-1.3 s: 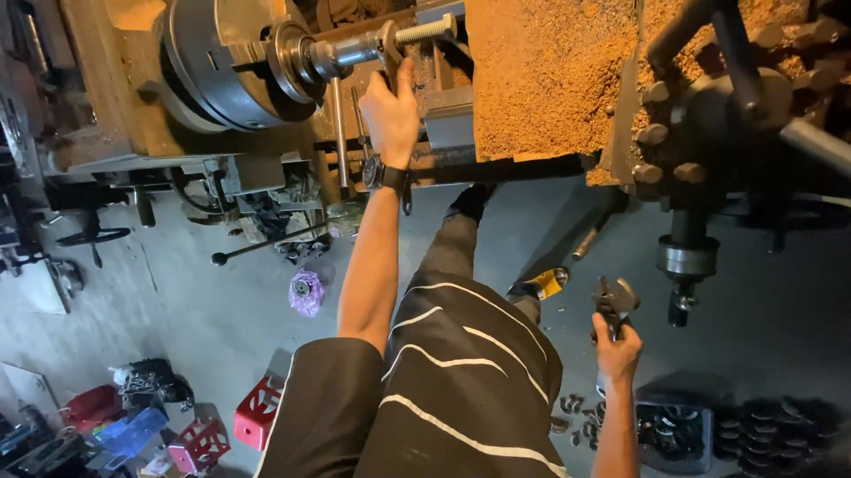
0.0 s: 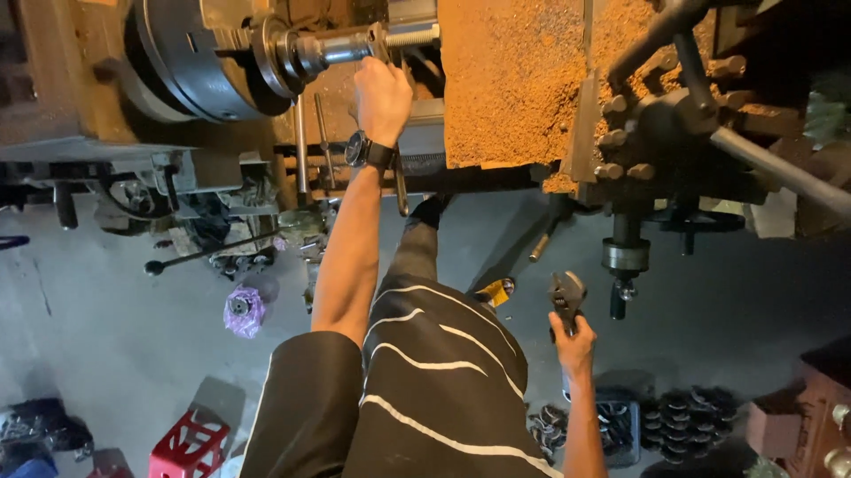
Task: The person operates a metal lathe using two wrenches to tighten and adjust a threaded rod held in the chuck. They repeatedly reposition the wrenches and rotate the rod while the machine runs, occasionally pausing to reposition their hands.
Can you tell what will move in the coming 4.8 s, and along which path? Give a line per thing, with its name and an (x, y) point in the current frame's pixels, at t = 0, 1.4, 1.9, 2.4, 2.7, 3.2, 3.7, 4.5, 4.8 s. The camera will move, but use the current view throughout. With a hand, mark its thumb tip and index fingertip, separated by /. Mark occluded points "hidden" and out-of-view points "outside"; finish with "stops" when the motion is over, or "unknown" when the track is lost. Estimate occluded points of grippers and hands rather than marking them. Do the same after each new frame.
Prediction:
dark steel adjustable wrench: (388, 109) (396, 89) (396, 85) (393, 82) (403, 86) (403, 81) (397, 83) (347, 153) (368, 139)
red-handled adjustable wrench: (568, 323) (523, 305) (517, 303) (514, 300) (514, 300) (514, 289) (482, 217) (504, 256) (516, 231)
left hand: (387, 65)/(387, 75) (402, 76)/(388, 70) (403, 71)/(394, 71) (410, 60)/(394, 59) (414, 72)/(405, 68) (413, 68)/(397, 55) (405, 76)/(396, 68) (375, 140)/(374, 153) (386, 129)/(380, 164)
right hand: (554, 316)/(560, 328) (508, 307)/(519, 311) (502, 307)/(513, 309) (500, 304)/(510, 306) (499, 302)/(509, 302) (503, 292)/(512, 281) (464, 211)/(465, 226) (488, 256)/(495, 268) (498, 236)/(507, 244)

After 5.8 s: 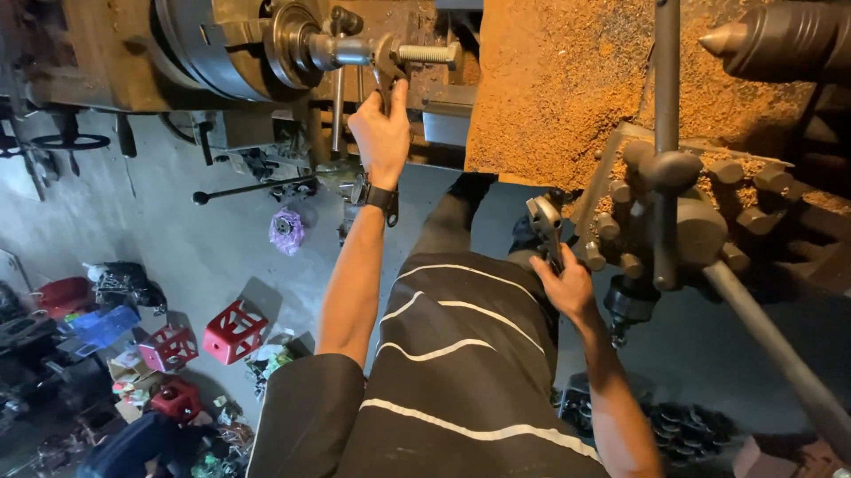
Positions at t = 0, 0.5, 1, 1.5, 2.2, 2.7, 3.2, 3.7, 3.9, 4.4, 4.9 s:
dark steel adjustable wrench: (387, 104) (403, 170) (404, 193) (409, 215) (394, 174) (390, 133) (387, 118) (391, 113) (392, 108) (393, 102) (391, 96)
red-handled adjustable wrench: (555, 252) (555, 252) (544, 260) (538, 266) (537, 259) (541, 258) (543, 257) (539, 255) (539, 255) (529, 254) (529, 252)
left hand: (401, 83)/(392, 123) (413, 139)/(420, 182) (412, 163)/(417, 205) (417, 186)/(419, 213) (406, 143)/(413, 177) (398, 105)/(405, 132) (396, 104)/(396, 126) (406, 99)/(399, 124) (407, 99)/(402, 122) (410, 85)/(401, 108) (403, 86)/(399, 111)
right hand: (536, 260)/(543, 262) (534, 260)/(550, 250) (526, 270)/(538, 266) (520, 277)/(534, 275) (521, 269)/(535, 268) (526, 272)/(540, 276) (528, 271)/(541, 275) (524, 272)/(536, 262) (525, 273)/(537, 268) (515, 269)/(532, 263) (515, 270)/(533, 262)

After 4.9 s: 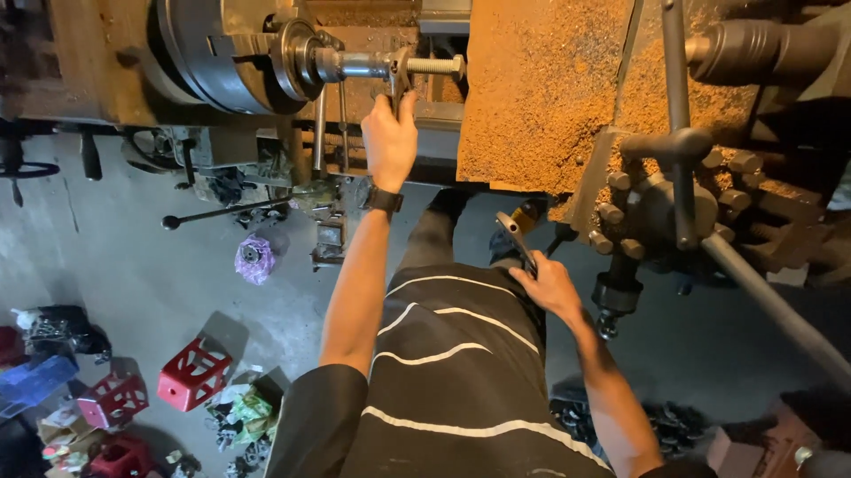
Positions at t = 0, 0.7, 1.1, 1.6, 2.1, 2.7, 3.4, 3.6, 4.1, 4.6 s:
dark steel adjustable wrench: (396, 106) (414, 139) (431, 126) (441, 117) (430, 109) (421, 108) (421, 108) (440, 111) (456, 112) (459, 113)
red-handled adjustable wrench: (524, 254) (534, 267) (517, 265) (506, 266) (518, 256) (483, 166) (456, 145) (443, 143) (471, 152) (476, 149)
threaded hex-head bolt: (435, 65) (435, 65) (435, 65) (435, 65) (435, 65) (435, 65) (439, 73) (425, 67) (459, 73) (465, 75)
left hand: (409, 96)/(402, 120) (422, 145)/(423, 163) (438, 130)/(438, 140) (442, 116)/(445, 125) (435, 115)/(442, 117) (428, 104)/(424, 135) (424, 103)/(422, 134) (437, 116)/(437, 135) (452, 122)/(448, 120) (449, 120)/(444, 134)
right hand: (513, 271)/(527, 263) (518, 284)/(535, 277) (500, 283)/(516, 281) (490, 282)/(503, 277) (504, 267)/(512, 273) (462, 162)/(465, 190) (436, 141)/(438, 171) (413, 151)/(426, 164) (456, 187)/(433, 216) (462, 183)/(442, 224)

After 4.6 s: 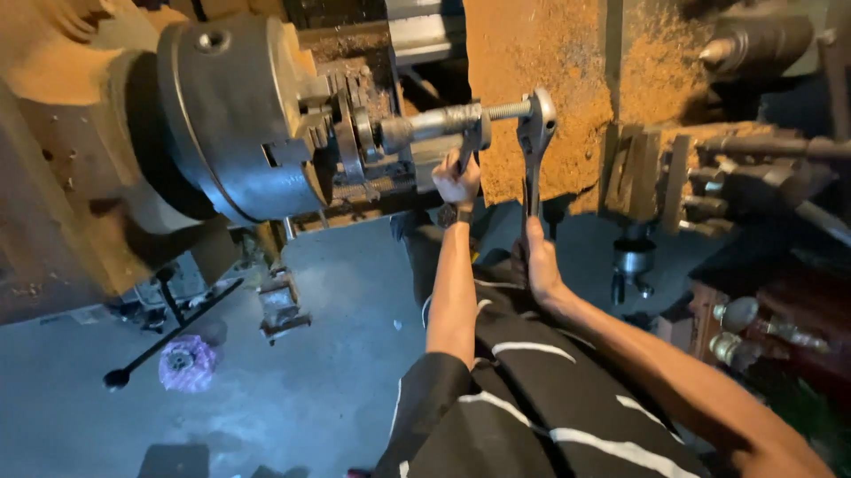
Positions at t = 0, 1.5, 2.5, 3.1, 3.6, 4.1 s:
red-handled adjustable wrench: (533, 179) (567, 235) (538, 189) (544, 186) (551, 189) (549, 230)
threaded hex-head bolt: (508, 110) (489, 110) (497, 105) (515, 117) (503, 109) (495, 110)
left hand: (459, 152)/(460, 168) (468, 146)/(473, 169) (463, 145)/(466, 159) (455, 148)/(466, 167) (468, 165)/(466, 185) (470, 153)/(474, 183)
right hand: (532, 216)/(520, 261) (538, 267)/(541, 265) (546, 215)/(528, 249) (550, 216)/(536, 261) (564, 227)/(560, 275) (548, 290)/(546, 278)

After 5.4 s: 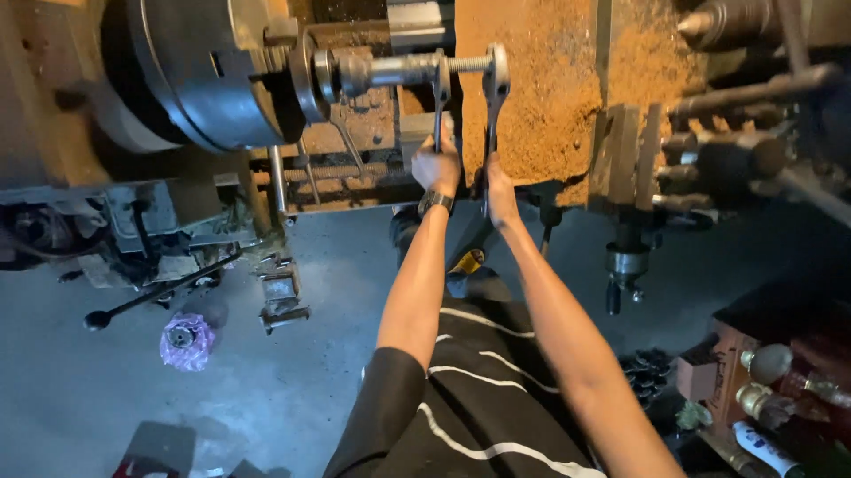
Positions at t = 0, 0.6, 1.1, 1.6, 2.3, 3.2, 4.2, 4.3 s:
red-handled adjustable wrench: (492, 133) (501, 135) (507, 148) (507, 158) (498, 161) (499, 137) (516, 133) (520, 142)
threaded hex-head bolt: (471, 64) (476, 57) (474, 61) (474, 67) (471, 73) (473, 66) (468, 39) (478, 43)
left hand: (441, 128)/(449, 154) (454, 127)/(458, 141) (456, 127)/(457, 140) (449, 125)/(456, 159) (451, 122)/(455, 155) (450, 124)/(453, 150) (476, 141)/(475, 154) (457, 135)/(459, 154)
right hand: (495, 161)/(479, 191) (502, 163)/(497, 204) (499, 194)/(498, 229) (489, 207)/(501, 228) (491, 184)/(497, 200) (485, 168)/(487, 188) (521, 168)/(510, 222) (508, 188)/(504, 224)

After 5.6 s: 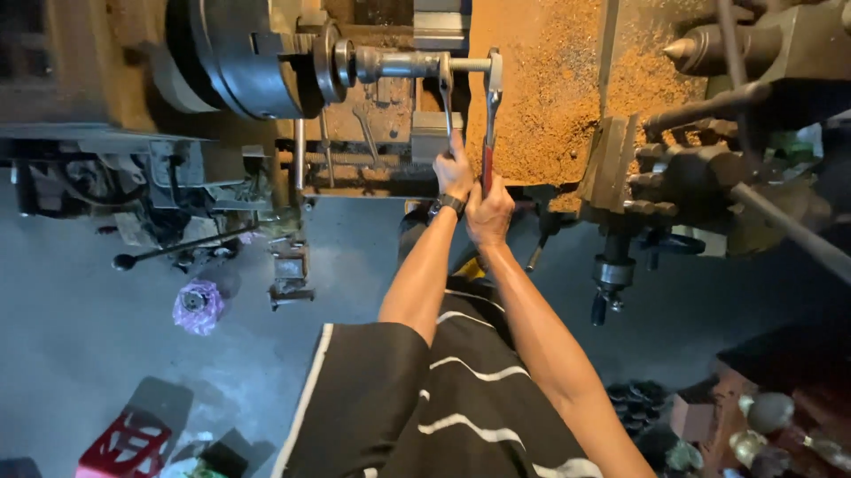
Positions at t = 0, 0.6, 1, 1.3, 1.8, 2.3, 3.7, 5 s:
dark steel adjustable wrench: (447, 109) (442, 105) (444, 112) (446, 115) (448, 208) (316, 223) (389, 168) (436, 117)
red-handled adjustable wrench: (489, 139) (484, 126) (488, 132) (503, 165) (511, 224) (375, 227) (436, 194) (544, 201)
left hand: (463, 125)/(470, 151) (455, 142)/(466, 176) (466, 146)/(466, 176) (457, 148)/(462, 172) (484, 243)/(469, 238) (387, 224)/(375, 217) (430, 206)/(431, 203) (445, 157)/(444, 148)
right hand: (480, 175)/(485, 174) (473, 161)/(487, 154) (477, 172)/(481, 172) (486, 193)/(488, 194) (505, 264)/(518, 240) (421, 127)/(429, 60) (440, 244)/(453, 208) (525, 229)/(526, 217)

